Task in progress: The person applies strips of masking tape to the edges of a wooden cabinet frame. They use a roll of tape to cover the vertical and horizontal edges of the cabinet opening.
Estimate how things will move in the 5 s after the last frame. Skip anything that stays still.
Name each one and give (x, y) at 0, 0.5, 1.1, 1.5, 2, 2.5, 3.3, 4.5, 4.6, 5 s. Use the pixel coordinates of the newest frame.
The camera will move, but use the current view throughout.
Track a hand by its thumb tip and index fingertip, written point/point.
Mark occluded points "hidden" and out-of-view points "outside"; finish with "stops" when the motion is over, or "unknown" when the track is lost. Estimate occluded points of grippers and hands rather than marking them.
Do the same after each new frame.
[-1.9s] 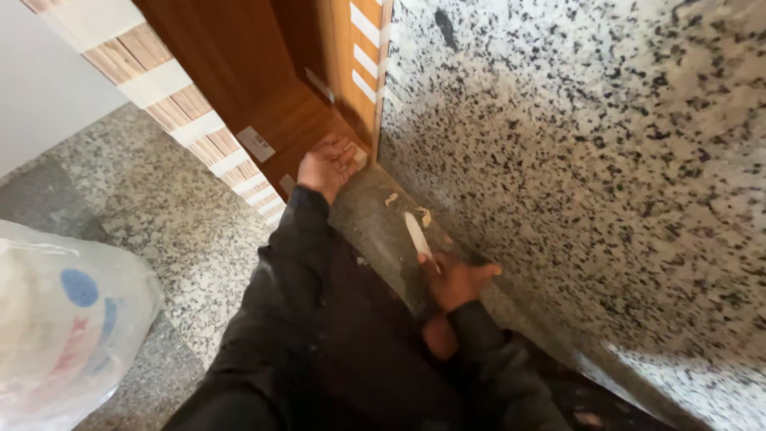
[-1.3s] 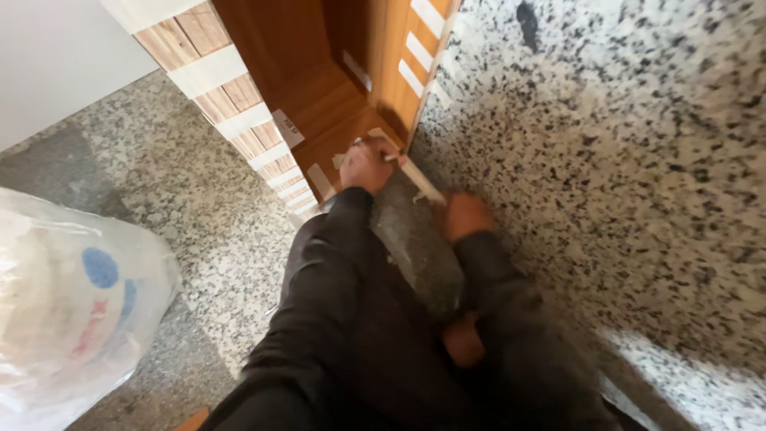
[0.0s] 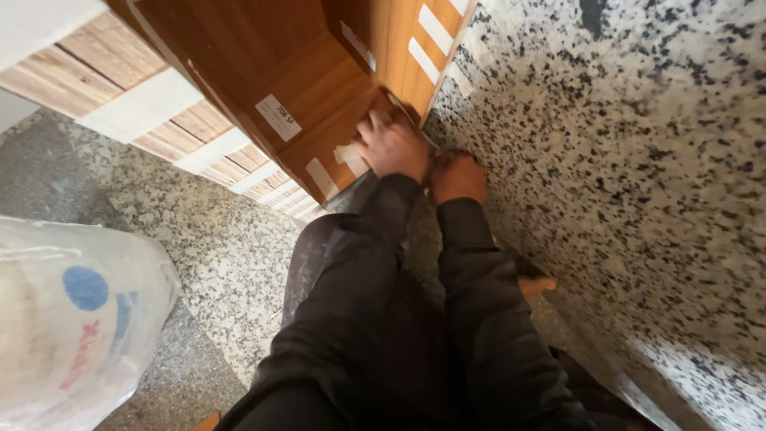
roll of masking tape with yellow core: hidden hidden (436, 170) (464, 217) (460, 204) (460, 193) (462, 190) (460, 190) (459, 190) hidden
left hand: (409, 130)/(396, 119) (403, 125)/(391, 104) (405, 136)/(391, 113) (408, 133)/(391, 115) (410, 129)/(382, 112) (418, 125)/(388, 118) (426, 121)/(394, 116) (433, 135)/(405, 123) (434, 145)/(420, 130) (452, 158)/(439, 124)
right hand: (440, 153)/(444, 157) (434, 156)/(440, 162) (434, 158)/(440, 167) (456, 208)/(463, 208) (456, 195)/(458, 197) (461, 185)/(460, 192) (461, 181)/(464, 195) (458, 182)/(458, 190) (457, 182)/(460, 188) (460, 190)/(463, 188)

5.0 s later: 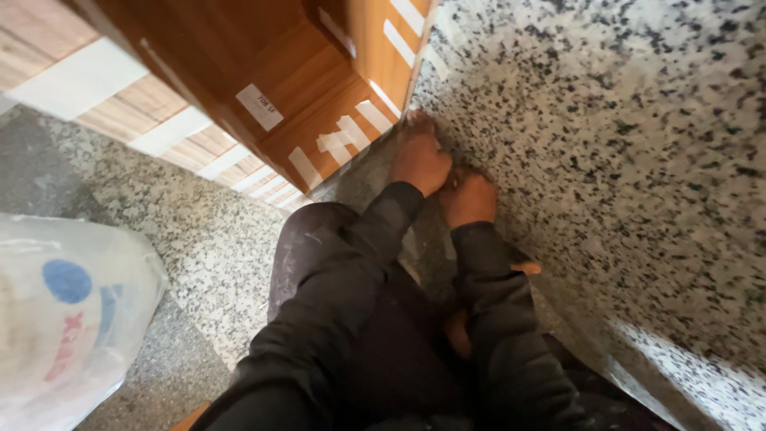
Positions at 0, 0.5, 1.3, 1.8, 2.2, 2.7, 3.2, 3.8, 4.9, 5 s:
roll of masking tape with yellow core: hidden hidden (440, 253) (457, 278) (452, 282) (468, 186) (448, 156) (441, 130) hidden hidden
left hand: (438, 145)/(424, 111) (461, 156)/(455, 149) (485, 163)/(480, 158) (401, 104)/(403, 98) (364, 61)/(384, 47) (436, 185)/(444, 156) (402, 101)/(398, 101) (399, 83)/(385, 81) (415, 109)/(376, 66) (410, 108)/(385, 70)
right hand: (447, 177)/(450, 175) (445, 176)/(453, 172) (439, 210)/(444, 211) (473, 250)/(468, 258) (459, 252)/(463, 254) (451, 215)/(462, 184) (433, 148)/(448, 147) (438, 120)/(450, 132) stops

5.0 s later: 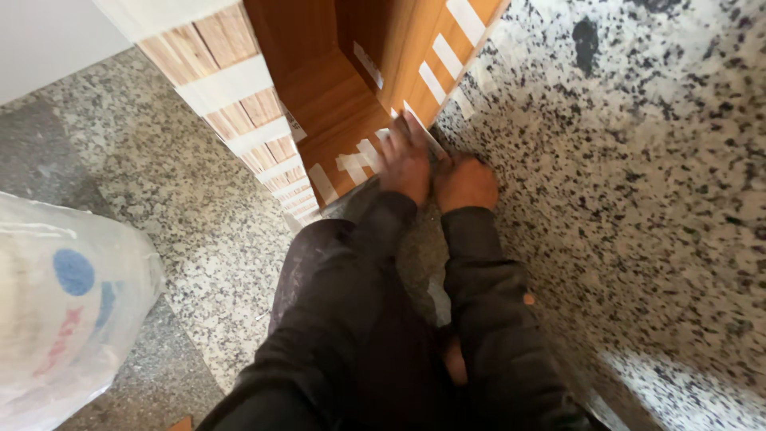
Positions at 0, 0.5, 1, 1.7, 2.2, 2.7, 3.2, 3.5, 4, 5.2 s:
roll of masking tape with yellow core: hidden hidden hidden hidden hidden (457, 188) (456, 168) (456, 166) (458, 166) (456, 176)
left hand: (419, 142)/(401, 105) (421, 142)/(402, 99) (431, 138)/(390, 99) (431, 135)/(386, 99) (430, 129)/(391, 103) (433, 126)/(395, 101) (432, 127)/(396, 99) (434, 125)/(396, 100) (433, 124)/(396, 100) (449, 137)/(392, 102)
right hand: (442, 155)/(452, 166) (444, 152)/(451, 165) (441, 154)/(449, 167) (437, 157)/(441, 170) (438, 150)/(440, 163) (452, 179)/(459, 182) (456, 160)/(463, 166) (457, 163)/(463, 172) (457, 164)/(463, 172) (457, 170)/(462, 177)

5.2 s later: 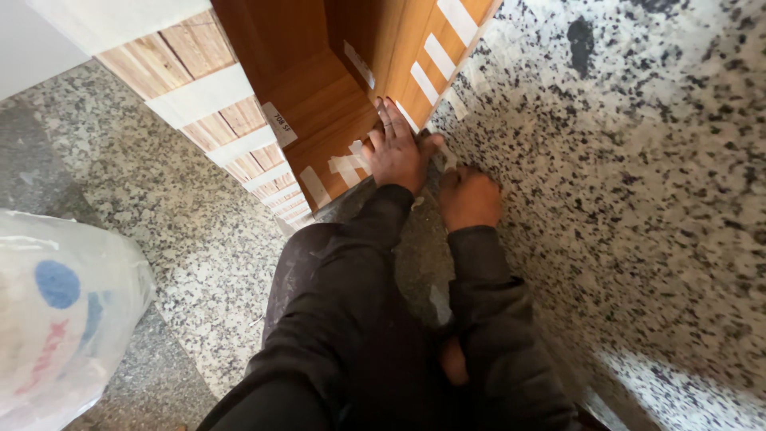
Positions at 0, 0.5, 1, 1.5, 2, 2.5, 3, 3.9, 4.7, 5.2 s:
roll of masking tape with yellow core: (450, 175) (425, 243) (449, 282) (442, 272) (456, 249) (446, 163) hidden hidden (456, 173) (455, 162)
left hand: (443, 136)/(384, 101) (446, 143)/(381, 101) (452, 181)/(428, 125) (433, 158)/(423, 117) (456, 196)/(450, 173) (423, 121)/(418, 121) (412, 100)/(404, 99) (423, 125)/(396, 93) (426, 118)/(389, 90) (431, 118)/(392, 87)
right hand: (451, 170)/(456, 176) (438, 204)/(433, 215) (456, 255)/(455, 257) (444, 259)/(444, 260) (458, 228)/(452, 236) (438, 154)/(450, 156) (437, 138)/(449, 150) (432, 150)/(441, 155) (456, 163)/(457, 167) (455, 154)/(458, 165)

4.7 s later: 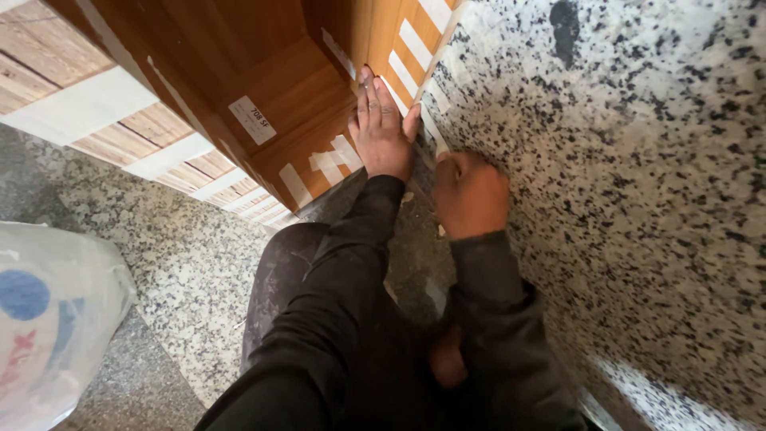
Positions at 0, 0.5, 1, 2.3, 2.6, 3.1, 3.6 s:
roll of masking tape with yellow core: (445, 168) (444, 155) (447, 157) (399, 251) (428, 266) (427, 275) (422, 271)
left hand: (417, 107)/(375, 79) (421, 108)/(378, 75) (423, 107)/(380, 76) (447, 115)/(378, 67) (425, 107)/(377, 70) (405, 103)/(364, 74) (399, 103)/(359, 76)
right hand: (444, 157)/(446, 160) (444, 147)/(448, 159) (446, 150)/(450, 158) (410, 212)/(411, 230) (436, 235)/(438, 246) (427, 259)/(422, 270) (423, 255)/(418, 268)

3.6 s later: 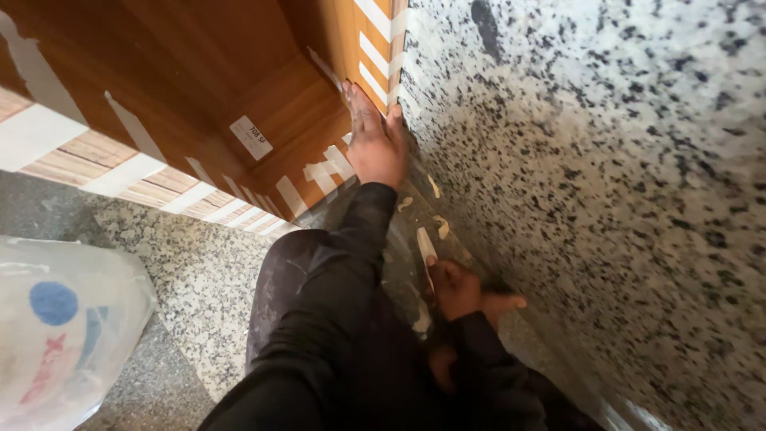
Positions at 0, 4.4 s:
roll of masking tape with yellow core: (431, 275) (392, 158)
right hand: (430, 259)/(427, 272) (412, 105)/(393, 133)

